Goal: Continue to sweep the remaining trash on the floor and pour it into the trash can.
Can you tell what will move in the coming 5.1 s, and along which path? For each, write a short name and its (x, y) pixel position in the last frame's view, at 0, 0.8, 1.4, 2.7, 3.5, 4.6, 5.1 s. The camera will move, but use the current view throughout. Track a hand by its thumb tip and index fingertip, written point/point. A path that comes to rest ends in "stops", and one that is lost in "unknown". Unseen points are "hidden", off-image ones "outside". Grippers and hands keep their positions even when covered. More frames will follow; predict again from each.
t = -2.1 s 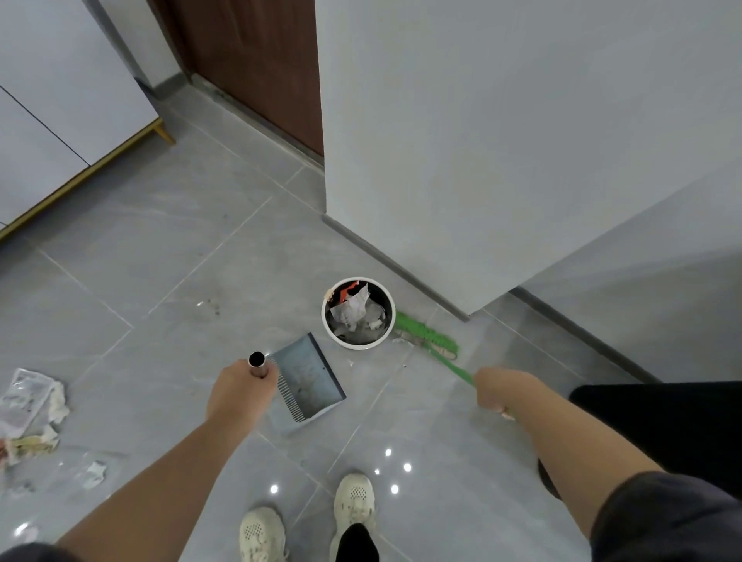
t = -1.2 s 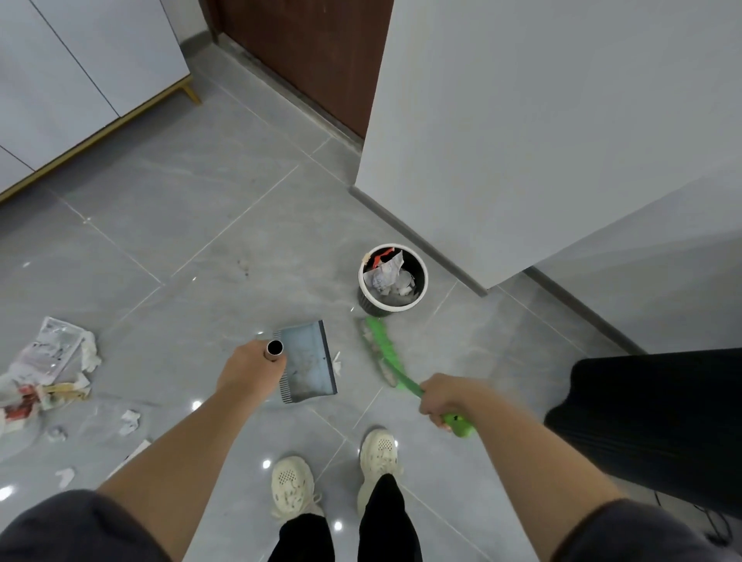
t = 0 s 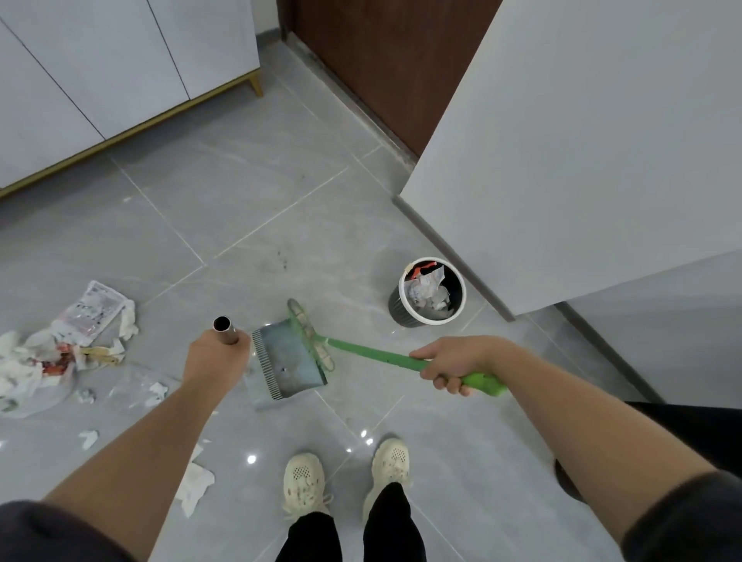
green broom: (359, 350) (454, 228) (370, 223) (388, 431) (335, 466) (100, 531) outside
blue-grey dustpan with metal handle: (282, 360) (338, 276) (321, 281) (211, 455) (266, 462) outside outside
left hand: (237, 337)/(241, 356) (303, 262)/(306, 277) (265, 275)/(275, 278) (178, 434)/(176, 450) (241, 426)/(243, 439) outside outside
right hand: (428, 374)/(408, 353) (470, 251)/(469, 250) (413, 229)/(403, 231) (408, 459)/(404, 460) (369, 471)/(366, 473) outside outside

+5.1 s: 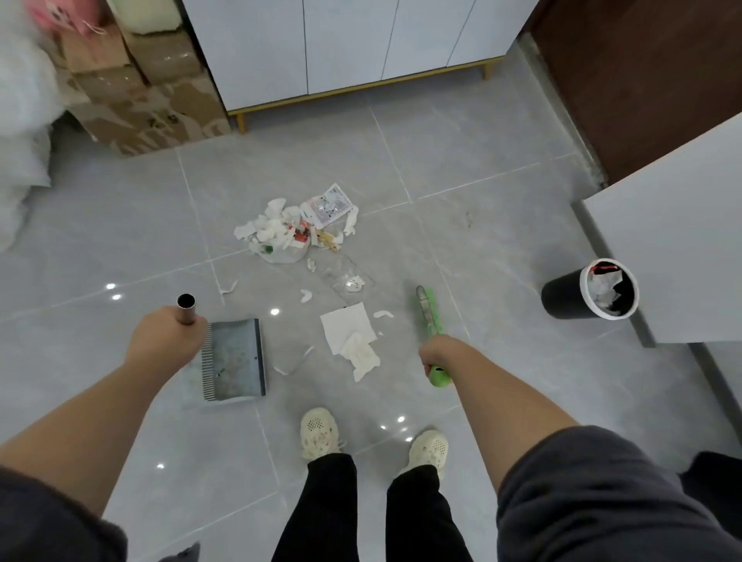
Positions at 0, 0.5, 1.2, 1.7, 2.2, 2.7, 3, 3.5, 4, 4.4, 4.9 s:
green broom: (430, 327) (390, 328) (331, 322) (359, 269) (394, 213) (369, 140) (352, 152) (337, 223) (326, 277) (346, 296) (494, 302)
blue-grey dustpan with metal handle: (228, 360) (224, 366) (292, 336) (267, 304) (277, 256) (311, 234) (312, 233) (304, 254) (290, 282) (292, 305) (440, 299)
printed plastic packet: (328, 205) (328, 205) (328, 205) (328, 205) (328, 205) (328, 205) (326, 213) (310, 283) (303, 317) (308, 323) (374, 295)
white paper sheet: (345, 324) (345, 324) (294, 325) (269, 306) (268, 278) (296, 279) (301, 277) hidden hidden hidden hidden
crumpled white tissue: (361, 356) (361, 356) (308, 347) (294, 315) (292, 287) (317, 283) (319, 284) hidden hidden hidden hidden
left hand: (188, 319)/(186, 345) (194, 349)/(196, 372) (261, 318)/(263, 336) (222, 286)/(232, 303) (236, 239)/(244, 261) (272, 210)/(282, 226) (281, 218)/(291, 228) (276, 244)/(283, 255) (264, 267)/(269, 283) (266, 267)/(268, 284) (433, 248)/(428, 264)
right hand: (429, 363)/(434, 360) (383, 367)/(389, 366) (357, 340)/(356, 338) (384, 296)/(385, 308) (410, 241)/(412, 250) (392, 178)/(394, 173) (383, 177)/(382, 177) (370, 246)/(375, 250) (370, 287)/(366, 283) (391, 303)/(381, 304) (565, 317)/(542, 310)

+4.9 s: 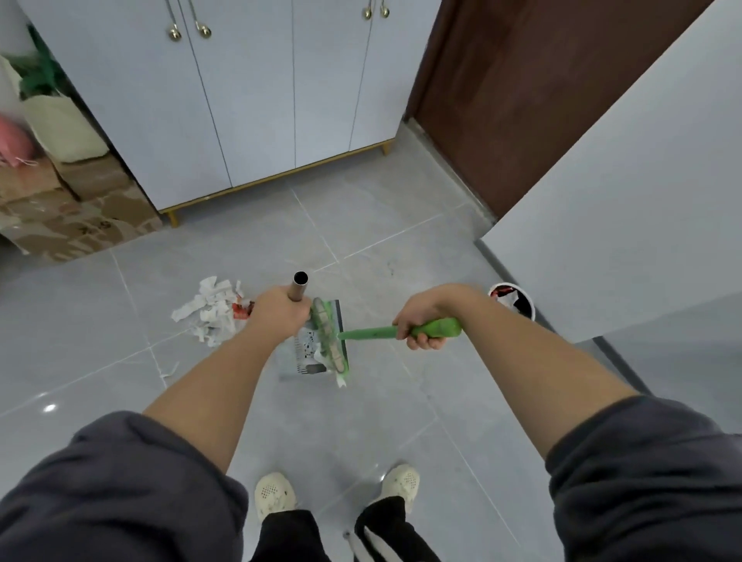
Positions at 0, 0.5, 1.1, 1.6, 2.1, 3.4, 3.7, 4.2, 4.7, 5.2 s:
green broom: (359, 334) (532, 308) (655, 271) (688, 293) (702, 297) (722, 283) (679, 290) (706, 292) (719, 286) (672, 293)
blue-grey dustpan with metal handle: (315, 338) (482, 305) (604, 251) (650, 249) (644, 253) (656, 249) (657, 246) (655, 247) (650, 246) (638, 251)
printed plastic packet: (311, 350) (406, 306) (500, 274) (535, 294) (525, 291) hidden hidden hidden hidden hidden
left hand: (302, 302)/(302, 314) (474, 259)/(468, 272) (605, 208)/(610, 217) (627, 259)/(642, 265) (621, 282)/(626, 285) (635, 286)/(625, 285) (635, 286)/(626, 283) (624, 281)/(620, 280) (622, 283)/(619, 283) (613, 281)/(611, 284)
right hand: (403, 334)/(399, 333) (589, 318)/(568, 317) (713, 288)/(685, 290) outside/(722, 322) outside/(741, 326) outside (723, 317)/(702, 316) outside outside (724, 325)/(705, 329)

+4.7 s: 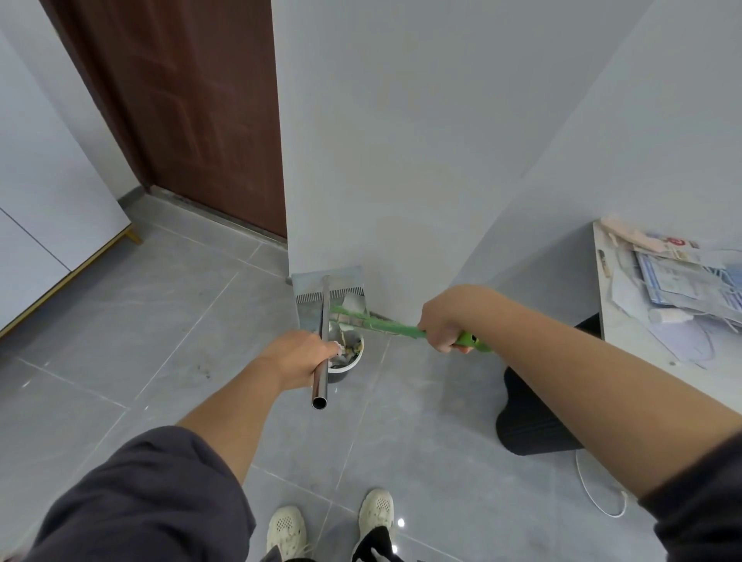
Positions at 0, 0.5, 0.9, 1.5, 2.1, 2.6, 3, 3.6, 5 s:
green broom: (392, 328) (368, 348) (368, 341) (375, 342) (347, 318) (324, 360) (321, 373) (323, 387) outside
blue-grey dustpan with metal handle: (329, 299) (323, 310) (325, 303) (327, 275) (224, 321) (248, 393) (258, 411) (244, 409) outside
left hand: (321, 361)/(322, 359) (312, 364)/(318, 363) (309, 370)/(319, 365) (311, 344)/(322, 334) (216, 326)/(230, 327) (208, 360)/(213, 372) (221, 380)/(224, 392) (215, 389)/(214, 407) outside
right hand: (452, 337)/(449, 344) (421, 364)/(417, 367) (416, 363)/(408, 352) (421, 356)/(428, 366) (380, 325)/(377, 330) (341, 404)/(336, 401) (333, 425)/(334, 408) (335, 462)/(339, 439) outside

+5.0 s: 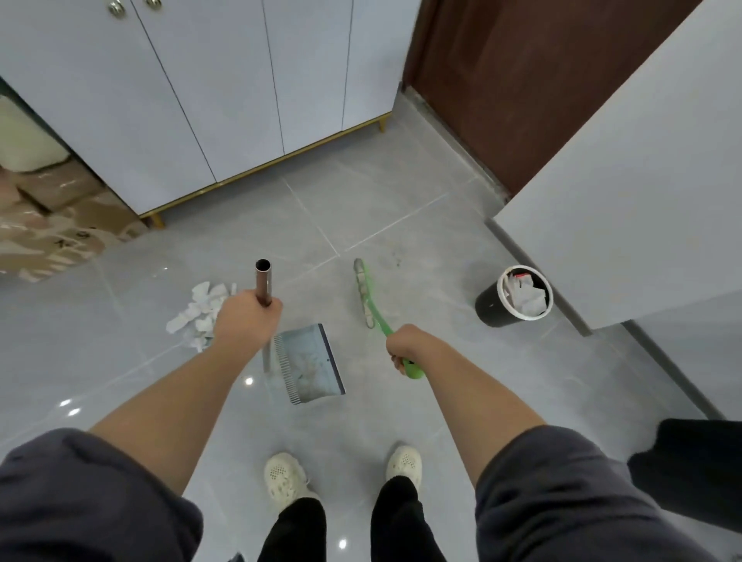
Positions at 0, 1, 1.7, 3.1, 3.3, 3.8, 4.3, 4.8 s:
green broom: (378, 316) (235, 259) (181, 270) (96, 268) (116, 277) (103, 300) (48, 303) (135, 326)
blue-grey dustpan with metal handle: (304, 364) (62, 261) outside (60, 289) (48, 293) outside outside outside
bunch of white paper scraps with red wrapper: (202, 313) (202, 313) (202, 313) (172, 327) (164, 329) (124, 353) (120, 362) (119, 366)
left hand: (270, 300)/(270, 319) (26, 233)/(17, 252) outside (19, 268)/(26, 285) (3, 272)/(15, 289) outside outside outside
right hand: (396, 350)/(394, 359) (253, 280)/(257, 285) (187, 303)/(175, 299) (135, 289)/(121, 292) (149, 297)/(136, 303) (112, 335)/(90, 337) (74, 328)/(82, 325) (158, 354)/(171, 360)

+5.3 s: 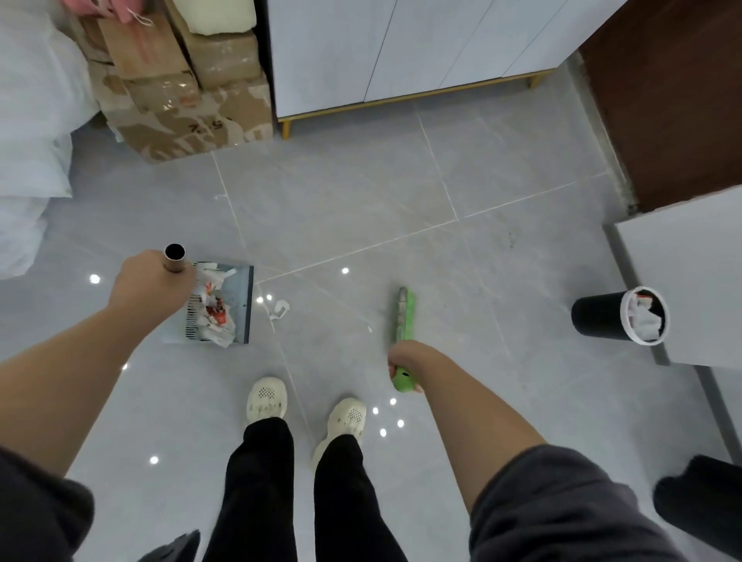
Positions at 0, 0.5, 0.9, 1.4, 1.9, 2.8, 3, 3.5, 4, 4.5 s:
green broom: (405, 328) (242, 305) (361, 311) (495, 387) (392, 327) (371, 255) (316, 264) (416, 337) (496, 506) (455, 489)
blue-grey dustpan with metal handle: (213, 304) (197, 298) (241, 289) (336, 303) (352, 303) (263, 253) (255, 250) (295, 267) (391, 381) (413, 416)
bunch of white paper scraps with red wrapper: (215, 307) (191, 301) (243, 291) (345, 305) (359, 307) (268, 247) (260, 243) (302, 270) (399, 388) (423, 427)
left hand: (175, 265)/(166, 286) (172, 249)/(169, 274) (208, 245)/(202, 269) (319, 257)/(314, 277) (339, 263)/(337, 280) (223, 203)/(225, 218) (225, 196)/(229, 210) (283, 232)/(270, 250) (394, 343)/(388, 357) (421, 372)/(411, 388)
right hand: (397, 363)/(394, 367) (273, 344)/(269, 338) (387, 351)/(372, 350) (495, 410)/(497, 411) (408, 370)/(392, 352) (373, 295)/(369, 302) (339, 297)/(333, 299) (428, 382)/(419, 371) (478, 539)/(472, 531) (436, 520)/(443, 518)

